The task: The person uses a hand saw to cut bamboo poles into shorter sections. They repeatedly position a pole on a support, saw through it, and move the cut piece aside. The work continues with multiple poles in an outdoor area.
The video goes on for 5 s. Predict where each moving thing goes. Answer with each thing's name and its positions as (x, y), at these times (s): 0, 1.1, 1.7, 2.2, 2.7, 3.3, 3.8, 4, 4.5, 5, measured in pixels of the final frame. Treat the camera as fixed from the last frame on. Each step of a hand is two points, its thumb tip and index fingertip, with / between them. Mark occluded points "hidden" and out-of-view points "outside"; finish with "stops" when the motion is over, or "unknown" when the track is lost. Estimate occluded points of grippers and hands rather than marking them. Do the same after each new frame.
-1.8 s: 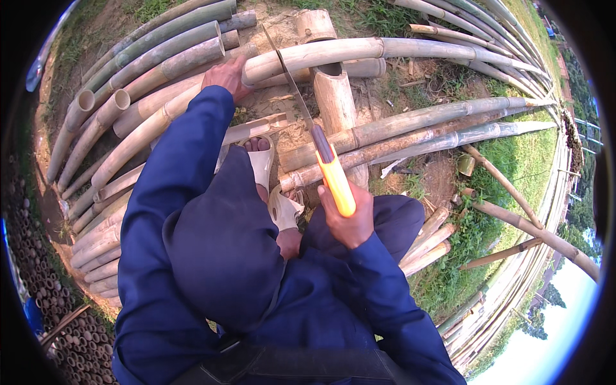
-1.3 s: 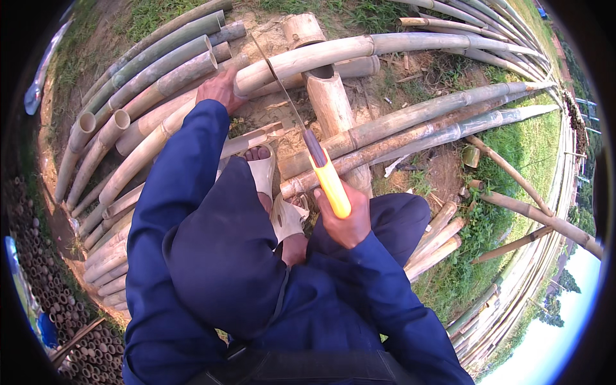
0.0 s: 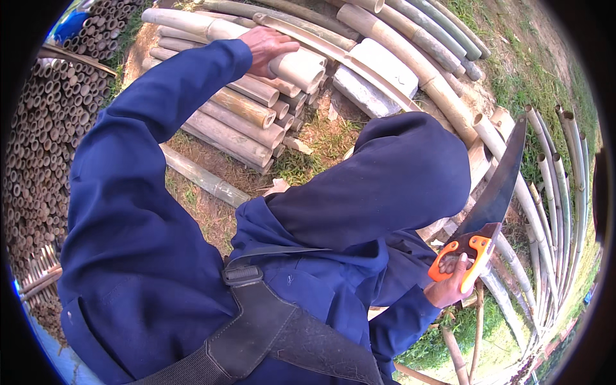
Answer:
hand saw with orange handle: (486, 207) (486, 271) (431, 330) (394, 342) (411, 365) (463, 316) (470, 298) (472, 302) (452, 344) (471, 336)
long bamboo pole: (525, 197) (525, 197) (554, 308) outside outside outside (543, 298) (517, 350) (495, 375) (494, 374)
left hand: (275, 71)/(294, 49) (323, 59)/(346, 38) (477, 119)/(483, 111) (533, 148)/(540, 153) (498, 111)/(500, 101) (518, 112)/(522, 112) (478, 108)/(488, 106) (473, 129)/(484, 135) (473, 180)/(479, 189) (474, 177)/(480, 186)
right hand: (465, 255)/(459, 260) (455, 291)/(449, 294) (417, 319)/(415, 322) (391, 337)/(393, 334) (408, 354)/(407, 350) (442, 288)/(446, 294) (437, 272)/(445, 279) (439, 272)/(448, 281) (430, 302)/(438, 313) (439, 291)/(447, 303)

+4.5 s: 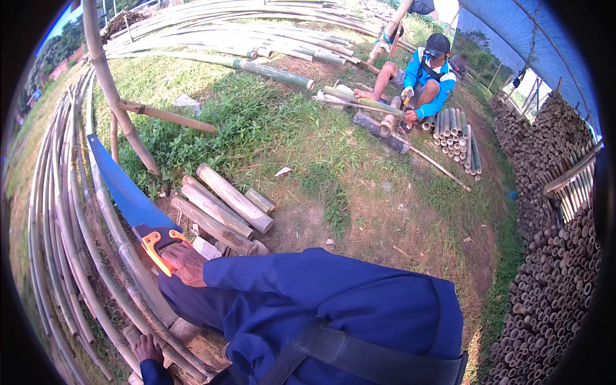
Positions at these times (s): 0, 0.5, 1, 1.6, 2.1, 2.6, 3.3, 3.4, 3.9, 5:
hand saw with orange handle: (138, 212) (120, 227) (136, 226) (135, 230) (134, 229) (135, 230) (146, 227) (149, 228) (144, 231) (151, 230)
long bamboo pole: (73, 250) (75, 258) (80, 250) (75, 256) (73, 259) (74, 256) (81, 260) (85, 262) (76, 259) (86, 320)
left hand: (157, 348)/(149, 340) (156, 349)/(149, 342) (157, 350)/(151, 343) (154, 346)/(148, 340) (153, 346)/(147, 340) (155, 352)/(149, 346) (157, 361)/(149, 353) (157, 365)/(150, 357) (158, 373)/(151, 371) (170, 384)/outside
right hand: (174, 272)/(162, 259) (169, 286)/(157, 273) (182, 286)/(172, 274) (181, 287)/(171, 276) (182, 287)/(171, 275) (182, 287)/(171, 275) (189, 280)/(178, 271) (187, 282)/(176, 271) (186, 283)/(177, 274) (188, 270)/(185, 261)

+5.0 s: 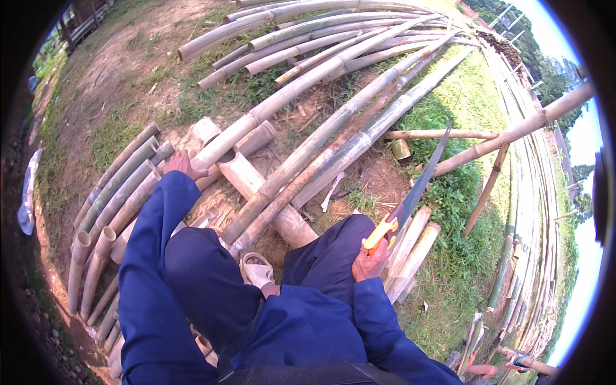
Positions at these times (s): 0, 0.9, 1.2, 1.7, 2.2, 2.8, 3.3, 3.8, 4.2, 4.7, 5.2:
hand saw with orange handle: (408, 200) (408, 193) (410, 191) (407, 195) (413, 208) (414, 197) (425, 150) (390, 146) (394, 146) (394, 150) (292, 150)
long bamboo pole: (298, 85) (313, 69) (315, 68) (303, 80) (256, 115) (161, 199) stops
thin split bamboo measuring stick: hidden hidden hidden hidden hidden (164, 259) (149, 279) (155, 257) (141, 232) (142, 224) (143, 227)
left hand: (206, 174)/(181, 155) (213, 177)/(197, 155) (216, 175)/(202, 155) (217, 178)/(204, 157) (148, 237)/(136, 219) (132, 274)/(119, 260) (184, 252)/(174, 239) (170, 252)/(158, 240) (166, 221)/(149, 213) (170, 202)/(155, 196) (176, 200)/(161, 195)
right hand: (364, 240)/(373, 237) (361, 236)/(368, 233) (360, 236)/(370, 235) (363, 240)/(370, 238) (368, 241)/(378, 239) (375, 226)/(390, 220) (388, 180)/(402, 173) (380, 160)/(391, 159) (389, 165)/(393, 166) (391, 169)/(397, 168) (328, 196)/(330, 191)

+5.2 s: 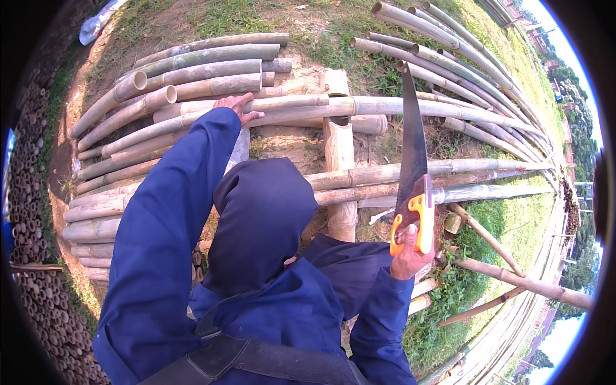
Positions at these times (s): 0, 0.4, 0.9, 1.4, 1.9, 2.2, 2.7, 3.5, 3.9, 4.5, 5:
hand saw with orange handle: (414, 168) (353, 139) (344, 131) (341, 134) (339, 135) (333, 139) (316, 127) (315, 143) (311, 101) (312, 124) (311, 118)
long bamboo pole: (375, 105) (375, 105) (375, 105) (385, 103) (383, 102) (376, 104) (361, 100) (358, 97) (368, 98) (363, 96) (359, 98)
thin split bamboo measuring stick: (212, 114) (212, 114) (214, 115) (212, 116) (218, 115) (209, 122) (203, 120) (201, 120) (205, 116) (203, 118) (199, 120)
left hand: (264, 115)/(251, 99) (269, 113)/(255, 97) (264, 116)/(248, 101) (283, 128)/(279, 97) (294, 125)/(284, 108) (282, 128)/(274, 114) (273, 127)/(274, 100) (274, 126)/(267, 107) stops
right hand: (412, 225)/(413, 222) (354, 186)/(360, 183) (345, 177)/(351, 172) (343, 182)/(347, 174) (338, 181)/(344, 177) (333, 189)/(339, 185) (313, 173)/(322, 168) (313, 202)/(319, 190) (307, 152)/(312, 152) (311, 175)/(314, 172) (312, 173)/(316, 172)

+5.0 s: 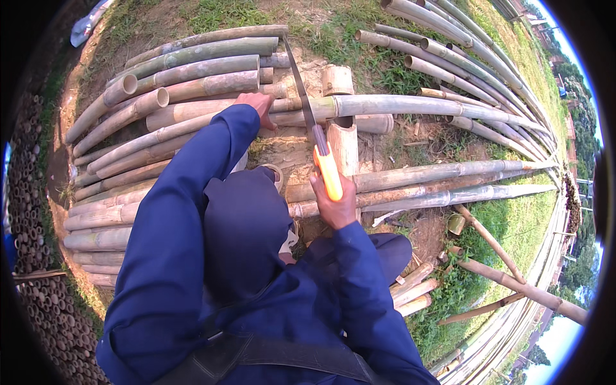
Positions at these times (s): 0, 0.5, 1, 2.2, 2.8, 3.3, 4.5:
hand saw with orange handle: (313, 123) (314, 121) (314, 122) (327, 194) (321, 161) (318, 158) (314, 115)
right hand: (314, 184)/(317, 182) (313, 177)/(316, 177) (314, 182)/(318, 184) (331, 263)/(338, 243) (322, 218)/(324, 212) (319, 215)/(323, 214) (311, 168)/(316, 172)

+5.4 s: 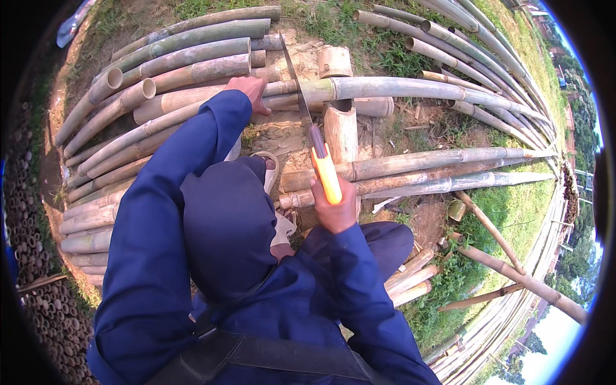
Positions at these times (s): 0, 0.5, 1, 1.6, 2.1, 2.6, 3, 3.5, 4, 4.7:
hand saw with orange handle: (311, 125) (310, 127) (313, 146) (304, 97) (320, 157) (322, 130) (315, 65) (312, 57) (307, 75) (306, 61)
long bamboo pole: (366, 87) (365, 86) (365, 87) (368, 86) (367, 87) (372, 56) (380, 60) (380, 59) (372, 56) (377, 55)
thin split bamboo measuring stick: (183, 114) (183, 113) (184, 114) (184, 112) (176, 118) (178, 75) (183, 76) (186, 71) (179, 77) (180, 72)
left hand: (267, 111)/(256, 88) (264, 112)/(257, 86) (266, 113)/(255, 90) (267, 110)/(259, 87) (263, 111)/(252, 92) (261, 74)/(253, 55) (270, 74)/(262, 56) (270, 73)/(261, 55) (264, 73)/(255, 55) (265, 74)/(257, 56)
right hand: (313, 181)/(317, 180) (314, 181)/(318, 183) (315, 203)/(319, 202) (306, 156)/(313, 160) (328, 214)/(333, 212) (323, 195)/(326, 183) (311, 115)/(314, 117) (311, 108)/(314, 111) (309, 128)/(313, 129) (304, 110)/(308, 114)

